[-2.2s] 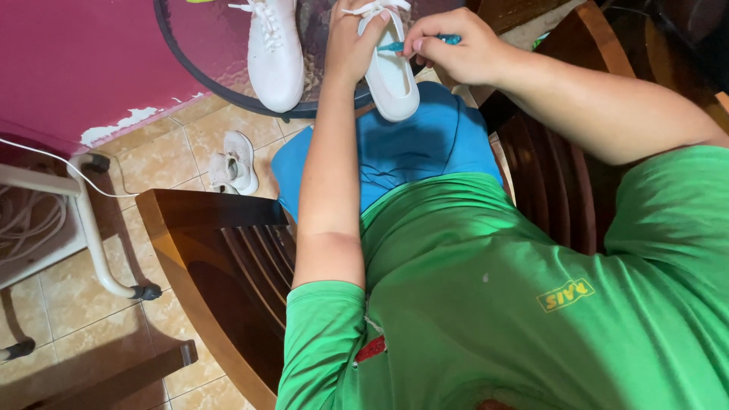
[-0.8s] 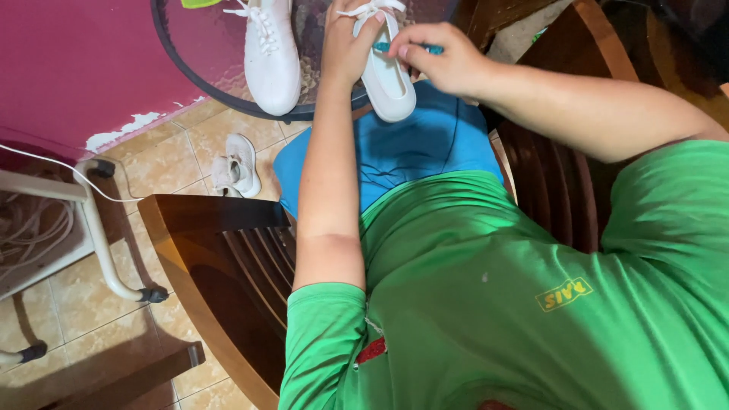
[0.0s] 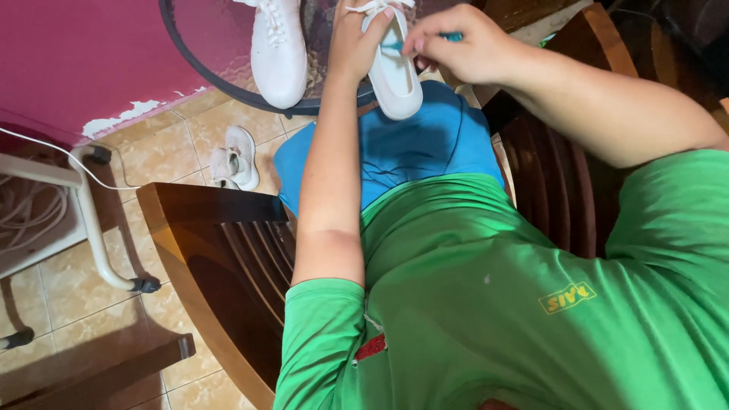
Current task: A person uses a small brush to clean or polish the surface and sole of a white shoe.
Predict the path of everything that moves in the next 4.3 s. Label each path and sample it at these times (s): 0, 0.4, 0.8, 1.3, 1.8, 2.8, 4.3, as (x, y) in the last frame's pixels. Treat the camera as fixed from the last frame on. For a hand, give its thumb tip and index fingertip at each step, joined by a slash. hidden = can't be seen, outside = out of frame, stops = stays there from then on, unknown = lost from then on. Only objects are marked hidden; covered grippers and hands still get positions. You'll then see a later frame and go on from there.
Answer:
teal toothbrush: (421, 41) (423, 36) (425, 55) (432, 66) (436, 83) (434, 76) (426, 44)
right hand: (416, 36)/(405, 51) (414, 34)/(402, 46) (423, 53)/(410, 68) (439, 75)/(424, 81) (451, 101)/(430, 96) (451, 96)/(431, 92) (425, 42)/(412, 55)

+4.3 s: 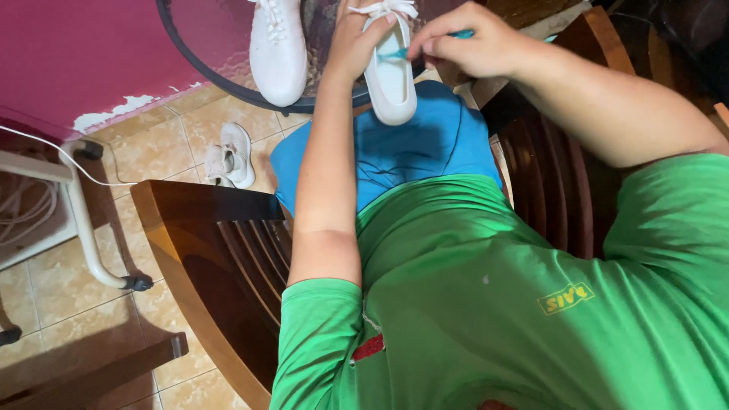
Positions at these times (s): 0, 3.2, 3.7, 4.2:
teal toothbrush: (425, 44) hidden (411, 77) (414, 51)
left hand: (389, 18)/outside (391, 12)/(390, 10) (387, 16)/(383, 15) (384, 11)/outside
right hand: (423, 42)/(410, 55) (382, 140)/(416, 95) (388, 83)/(396, 103) outside/(421, 55)

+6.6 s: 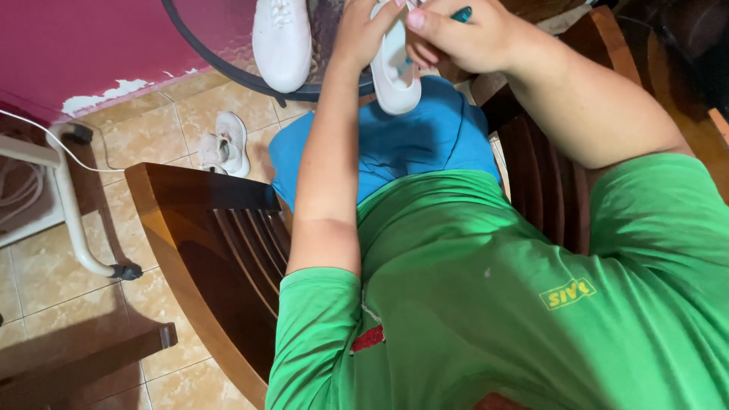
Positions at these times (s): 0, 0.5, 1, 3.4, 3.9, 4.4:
teal toothbrush: (436, 38) (419, 22) (420, 27) hidden (424, 32) (431, 69)
right hand: (411, 13)/(429, 59) (391, 7)/(400, 35) (411, 4)/(408, 41) (384, 32)/(393, 22) (388, 49)/(416, 49) (409, 82)/(441, 82)

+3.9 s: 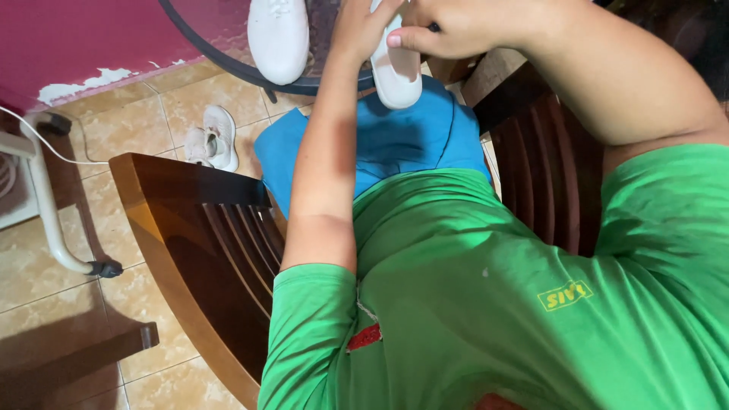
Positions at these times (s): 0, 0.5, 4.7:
teal toothbrush: (428, 30) (436, 65) (442, 43)
right hand: (391, 44)/(419, 46) (414, 77)/(444, 79) (434, 42)/(452, 66)

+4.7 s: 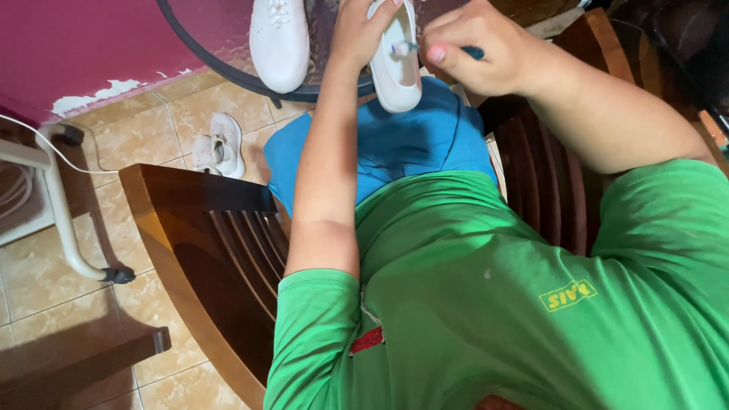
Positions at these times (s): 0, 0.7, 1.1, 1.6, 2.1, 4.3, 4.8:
teal toothbrush: (437, 50) (440, 34) (429, 36) (432, 33) (443, 35) hidden (407, 60)
right hand: (429, 50)/(449, 72) (432, 13)/(432, 57) (427, 18)/(422, 54) (430, 8)/(424, 52) (447, 4)/(435, 48) unknown

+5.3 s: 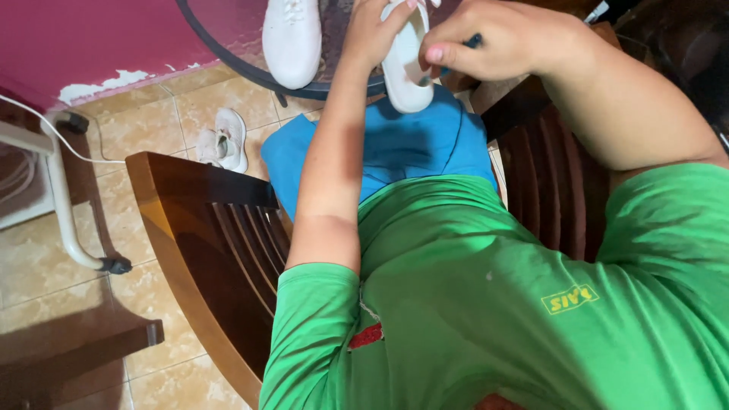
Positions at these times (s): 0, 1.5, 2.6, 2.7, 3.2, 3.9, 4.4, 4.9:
teal toothbrush: (447, 57) (459, 17) (496, 32) (496, 38) (463, 43) (418, 55) (426, 53) (461, 42)
right hand: (429, 56)/(415, 76) (444, 0)/(438, 45) (533, 24)/(502, 61) (527, 35)/(499, 68) (463, 60)/(453, 46) (406, 76)/(402, 64) (426, 61)/(415, 59) (458, 48)/(447, 49)

